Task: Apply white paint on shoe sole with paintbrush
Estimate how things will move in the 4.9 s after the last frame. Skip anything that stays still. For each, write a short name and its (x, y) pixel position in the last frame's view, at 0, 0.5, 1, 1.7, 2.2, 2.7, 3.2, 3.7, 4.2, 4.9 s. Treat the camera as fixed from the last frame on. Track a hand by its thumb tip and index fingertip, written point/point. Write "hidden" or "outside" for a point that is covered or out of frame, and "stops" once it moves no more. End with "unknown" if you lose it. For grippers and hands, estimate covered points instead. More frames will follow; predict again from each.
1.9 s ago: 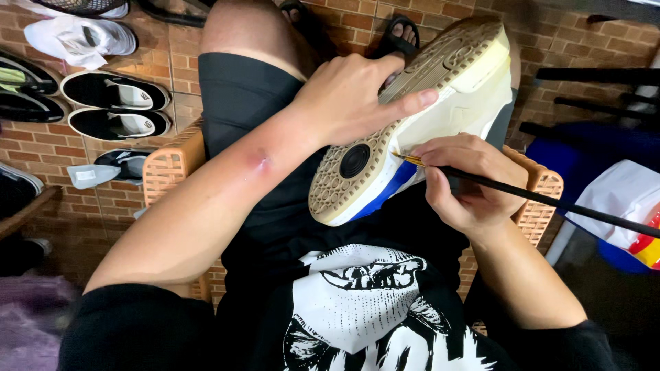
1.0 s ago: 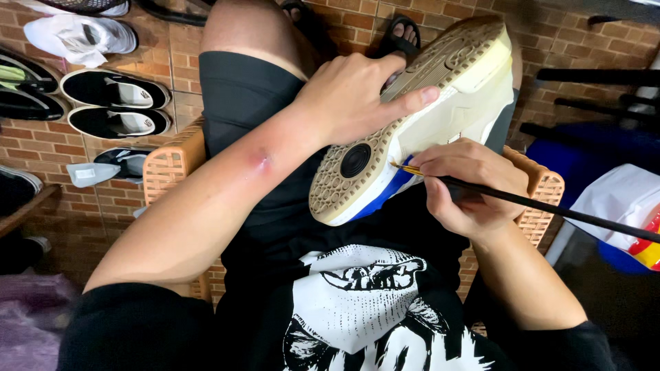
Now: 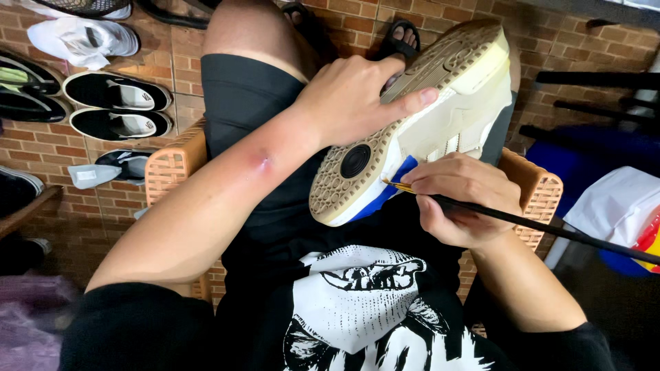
long black paintbrush: (528, 223) (528, 231) (549, 189) (534, 211) (540, 175) (542, 169) (542, 174) (541, 185) (541, 198) (537, 225)
right hand: (419, 193)/(417, 188) (422, 203)/(417, 198) (451, 152)/(449, 150) (427, 164)/(426, 161) (436, 148)/(436, 143) (441, 138)/(440, 136) (438, 143)/(439, 140) (435, 150)/(436, 148) (437, 160)/(435, 161) (422, 194)/(421, 192)

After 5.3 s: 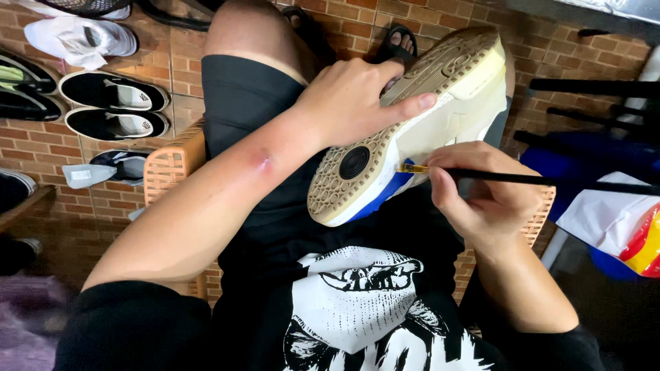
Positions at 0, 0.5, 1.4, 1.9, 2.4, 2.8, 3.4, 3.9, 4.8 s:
beige sneaker with blue tape: (415, 126) (414, 126) (414, 128) (416, 126) (416, 126) (417, 124) (419, 126) (412, 139) (374, 149)
long black paintbrush: (541, 180) (536, 197) (533, 223) (513, 255) (529, 238) (507, 268) (520, 279) outside (573, 331)
left hand: (433, 102)/(377, 101) (434, 101)/(376, 101) (433, 102)/(378, 100) (433, 100)/(377, 101) (430, 95)/(376, 103) (429, 90)/(381, 105) (425, 81)/(372, 109) (418, 91)/(382, 110) (340, 159)/(329, 131)
right hand: (432, 167)/(435, 166) (425, 172)/(429, 169) (417, 188)/(425, 182) (417, 192)/(422, 188) (424, 186)/(426, 182) (398, 214)/(398, 210) (410, 214)/(411, 208) outside/(510, 369) (571, 278)/(574, 256)

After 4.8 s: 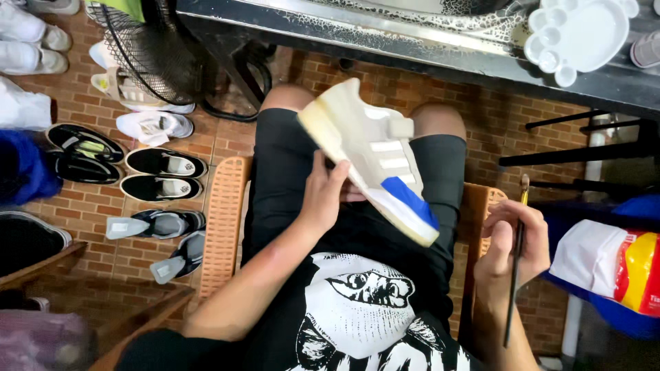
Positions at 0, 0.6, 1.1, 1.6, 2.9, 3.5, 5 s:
beige sneaker with blue tape: (369, 160) (374, 173) (367, 175) (370, 168) (388, 154) (389, 152) (387, 135)
long black paintbrush: (516, 263) (481, 269) (484, 233) (466, 203) outside outside (496, 194)
left hand: (347, 160)/(340, 153) (341, 202)/(350, 178) (286, 222)/(312, 174) (301, 190)/(312, 154) (342, 157)/(343, 143) (344, 156)/(345, 143) (334, 135)/(335, 127)
right hand: (503, 222)/(501, 208) (474, 227)/(470, 189) (466, 195)/(467, 164) (453, 172)/(466, 148) (592, 63)/(591, 61) (596, 64)/(591, 64) (444, 155)/(449, 156)

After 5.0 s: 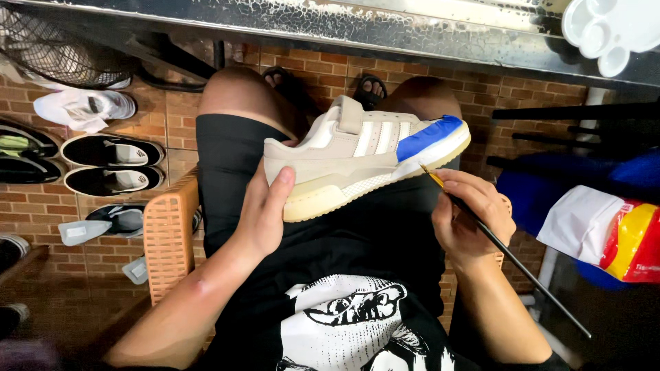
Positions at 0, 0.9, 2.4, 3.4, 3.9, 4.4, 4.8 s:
long black paintbrush: (503, 249) (488, 246) (478, 247) (475, 247) stops
right hand: (437, 188)/(443, 188) (434, 190)/(438, 188) (425, 185)/(429, 185) (423, 185)/(424, 186) (422, 184)/(421, 189) (418, 187)/(421, 189) (417, 187)/(419, 191)

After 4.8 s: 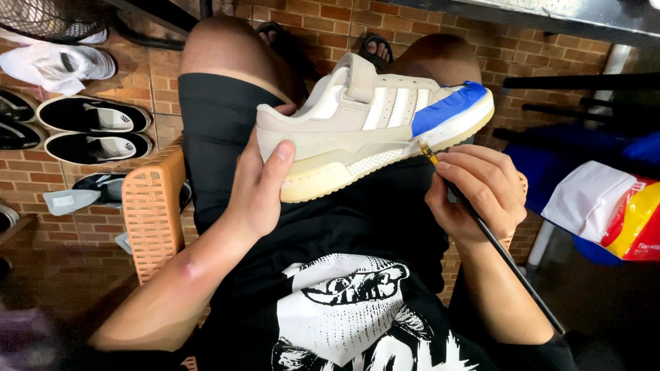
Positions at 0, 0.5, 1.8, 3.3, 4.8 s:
long black paintbrush: (492, 238) (488, 240) (490, 240) (505, 255) (567, 217)
right hand: (433, 164)/(434, 168) (429, 167)/(430, 171) (437, 165)/(439, 167) (435, 179)/(439, 181) (490, 147)/(497, 145)

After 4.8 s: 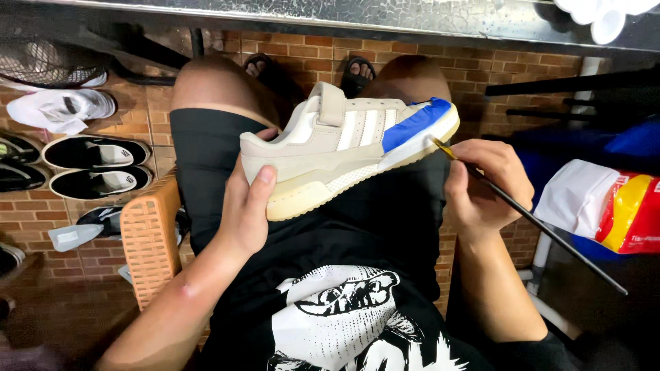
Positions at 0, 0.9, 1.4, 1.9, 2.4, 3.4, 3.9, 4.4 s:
beige sneaker with blue tape: (344, 150) (346, 151) (350, 156) (355, 161) stops
long black paintbrush: (527, 214) (555, 191) (576, 207) (605, 215) (572, 204) (579, 202) (579, 207) (571, 218)
left hand: (267, 169)/(270, 131) (269, 171)/(272, 130) (277, 180)/(275, 131) (287, 185)/(271, 121) (280, 188)/(265, 116) (284, 189)/(267, 116) stops
right hand: (452, 156)/(460, 154) (480, 134)/(483, 137) (519, 146)/(521, 142) (522, 176)/(516, 172) (485, 169)/(494, 169) (485, 164)/(493, 166) (479, 166)/(487, 168) (474, 173)/(483, 174)

